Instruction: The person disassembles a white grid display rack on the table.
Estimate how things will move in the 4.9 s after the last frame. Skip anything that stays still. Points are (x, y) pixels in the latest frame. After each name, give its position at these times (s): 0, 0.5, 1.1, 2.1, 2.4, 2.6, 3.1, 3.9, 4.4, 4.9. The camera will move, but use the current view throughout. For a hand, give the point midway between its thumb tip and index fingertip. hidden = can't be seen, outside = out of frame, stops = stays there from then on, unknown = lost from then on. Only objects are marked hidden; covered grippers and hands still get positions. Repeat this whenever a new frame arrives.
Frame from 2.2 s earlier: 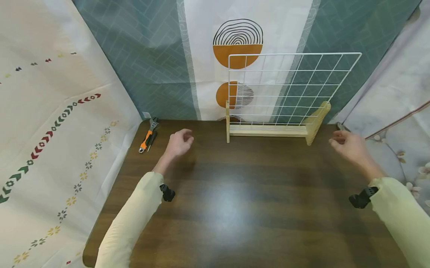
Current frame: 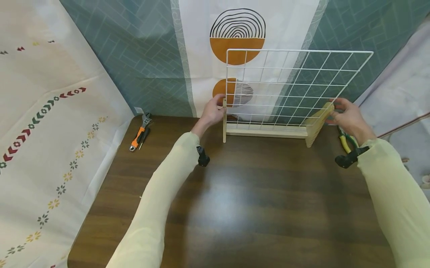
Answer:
white wire grid panel: (282, 91) (282, 92) (279, 95) (273, 102) (271, 105) (271, 106) (268, 108) (265, 112) (261, 114) (259, 116)
wooden rack base: (268, 130) (268, 131) (265, 134) (261, 140) (260, 142) (260, 143) (257, 145) (255, 148) (252, 150) (250, 152)
left hand: (224, 102) (223, 103) (220, 107) (213, 115) (211, 117) (210, 119) (208, 122) (204, 126) (200, 129) (197, 131)
right hand: (328, 105) (328, 107) (327, 109) (323, 116) (323, 119) (322, 120) (319, 121) (317, 124) (315, 126) (312, 127)

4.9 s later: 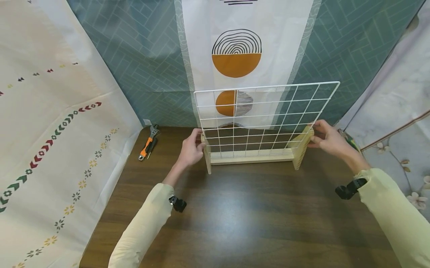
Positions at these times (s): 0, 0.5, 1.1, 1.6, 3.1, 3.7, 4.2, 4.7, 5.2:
white wire grid panel: (259, 123) (256, 125) (253, 127) (250, 130) (241, 137) (237, 140) (233, 142) (231, 141) (228, 141)
wooden rack base: (252, 156) (250, 158) (247, 160) (244, 162) (238, 168) (236, 170) (234, 172) (232, 172) (229, 171)
left hand: (202, 138) (199, 140) (195, 143) (191, 146) (183, 154) (179, 158) (176, 161) (174, 162) (172, 163)
right hand: (309, 131) (307, 133) (304, 135) (301, 136) (293, 140) (290, 142) (286, 143) (284, 142) (280, 138)

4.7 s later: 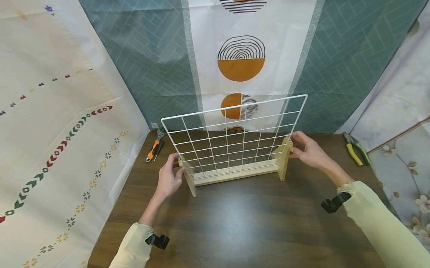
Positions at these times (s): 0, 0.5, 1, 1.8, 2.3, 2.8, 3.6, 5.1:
white wire grid panel: (236, 143) (233, 143) (232, 142) (232, 141) (232, 141) (232, 141) (233, 138) (233, 124)
right hand: (288, 144) (284, 139) (252, 146) (229, 150) (229, 150) (230, 148) (229, 147) (229, 134)

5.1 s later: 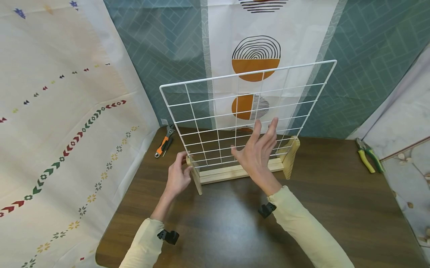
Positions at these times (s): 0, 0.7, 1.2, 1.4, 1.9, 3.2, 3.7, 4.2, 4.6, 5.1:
white wire grid panel: (246, 123) (247, 115) (246, 111) (246, 108) (246, 101) (273, 97) (283, 102) (289, 105) (291, 109) (293, 113)
right hand: (242, 133) (243, 127) (243, 124) (242, 122) (242, 116) (264, 114) (273, 118) (277, 121) (279, 124) (281, 129)

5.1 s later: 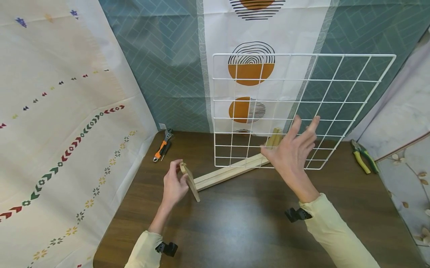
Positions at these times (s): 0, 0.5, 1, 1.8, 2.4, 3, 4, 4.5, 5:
white wire grid panel: (288, 115) (289, 120) (288, 124) (289, 127) stops
wooden rack base: (234, 170) (232, 170) (231, 168) (229, 167) (227, 167) (225, 167) (222, 167) stops
left hand: (182, 168) (181, 170) (180, 171) (179, 172) (178, 174) (177, 175) (177, 178) stops
right hand: (277, 131) (278, 134) (277, 137) (279, 141) stops

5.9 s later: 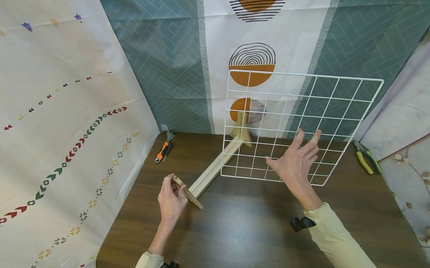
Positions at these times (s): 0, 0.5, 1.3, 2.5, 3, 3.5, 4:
left hand: (176, 182) (176, 181) (176, 184) (177, 188) (179, 189) stops

